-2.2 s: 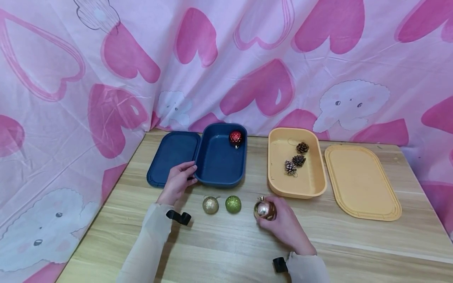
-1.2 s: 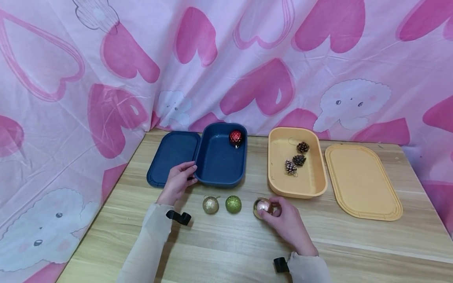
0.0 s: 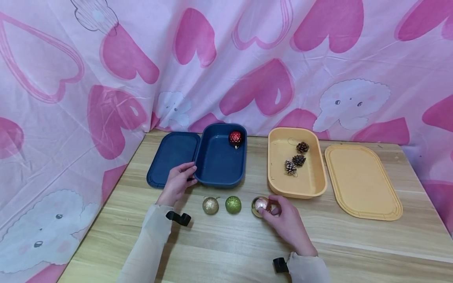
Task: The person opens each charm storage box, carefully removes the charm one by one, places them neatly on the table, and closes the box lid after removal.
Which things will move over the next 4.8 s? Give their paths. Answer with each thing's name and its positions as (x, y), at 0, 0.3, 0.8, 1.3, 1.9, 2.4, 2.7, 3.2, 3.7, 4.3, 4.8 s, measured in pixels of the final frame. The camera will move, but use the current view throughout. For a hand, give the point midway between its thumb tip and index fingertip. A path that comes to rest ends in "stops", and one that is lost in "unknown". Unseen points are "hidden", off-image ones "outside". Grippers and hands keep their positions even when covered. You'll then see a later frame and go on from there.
shiny gold ball ornament: (261, 208) (260, 207) (250, 201) (251, 198) (257, 204) (263, 208) (260, 205) stops
right hand: (266, 206) (266, 205) (263, 204) (251, 199) (256, 200) (262, 204) (257, 203) (257, 202) (259, 194) (264, 162) (252, 152)

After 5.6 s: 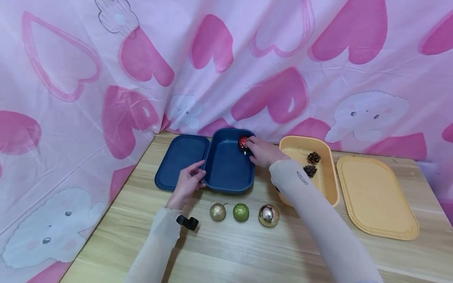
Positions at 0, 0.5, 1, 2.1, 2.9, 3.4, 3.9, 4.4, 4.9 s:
red ball ornament: (245, 144) (244, 144) (243, 149) (240, 162) (238, 163) (244, 164) (251, 166) (262, 167) (274, 171)
right hand: (248, 151) (245, 149) (244, 150) (240, 162) (237, 166) (243, 167) (250, 168) (260, 171) (273, 173)

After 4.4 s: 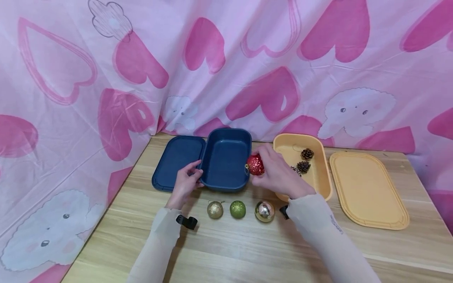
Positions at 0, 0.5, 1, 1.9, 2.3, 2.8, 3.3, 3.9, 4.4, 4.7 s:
red ball ornament: (256, 164) (267, 167) (287, 180) (310, 207) (312, 217) (308, 223) (301, 222) (304, 221) (303, 220) (301, 218)
right hand: (254, 168) (266, 169) (286, 180) (312, 206) (313, 217) (307, 222) (301, 226) (304, 221) (302, 219) (301, 218)

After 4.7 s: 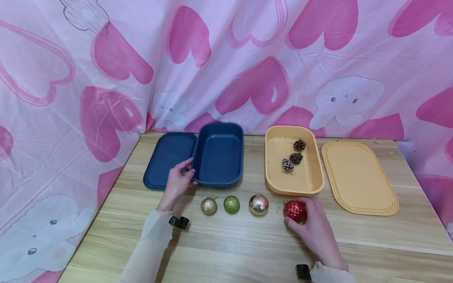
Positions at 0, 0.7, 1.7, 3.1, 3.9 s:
left hand: (193, 165) (193, 164) (193, 164) (209, 155) (281, 164)
right hand: (294, 211) (293, 209) (293, 208) (329, 185) (325, 186)

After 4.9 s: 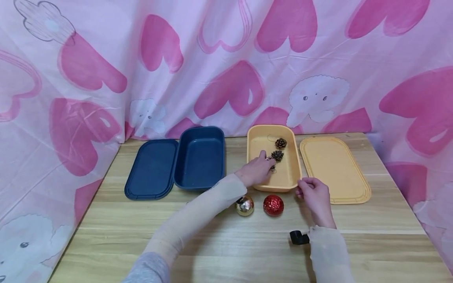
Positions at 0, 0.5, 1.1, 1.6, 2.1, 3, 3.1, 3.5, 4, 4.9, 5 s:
white-tipped pine cone: (271, 165) (273, 171) (271, 172) (270, 166) (264, 160) (238, 169) (235, 173) (219, 192) (206, 213) (207, 235) (207, 235)
left hand: (274, 169) (270, 178) (274, 171) (275, 168) (270, 162) (244, 170) (240, 174) (222, 191) (209, 214) (208, 233) (208, 234)

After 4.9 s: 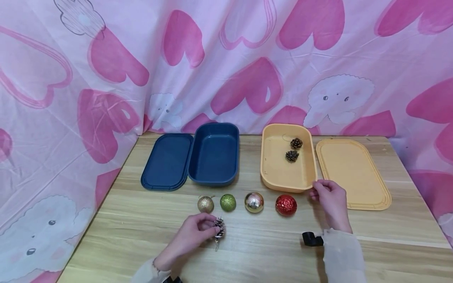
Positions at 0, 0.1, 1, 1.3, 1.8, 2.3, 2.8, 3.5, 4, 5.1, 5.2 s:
left hand: (219, 227) (220, 229) (223, 229) (223, 227) (223, 227) (219, 224) (224, 217) (240, 170) (263, 152) (292, 151) (293, 152)

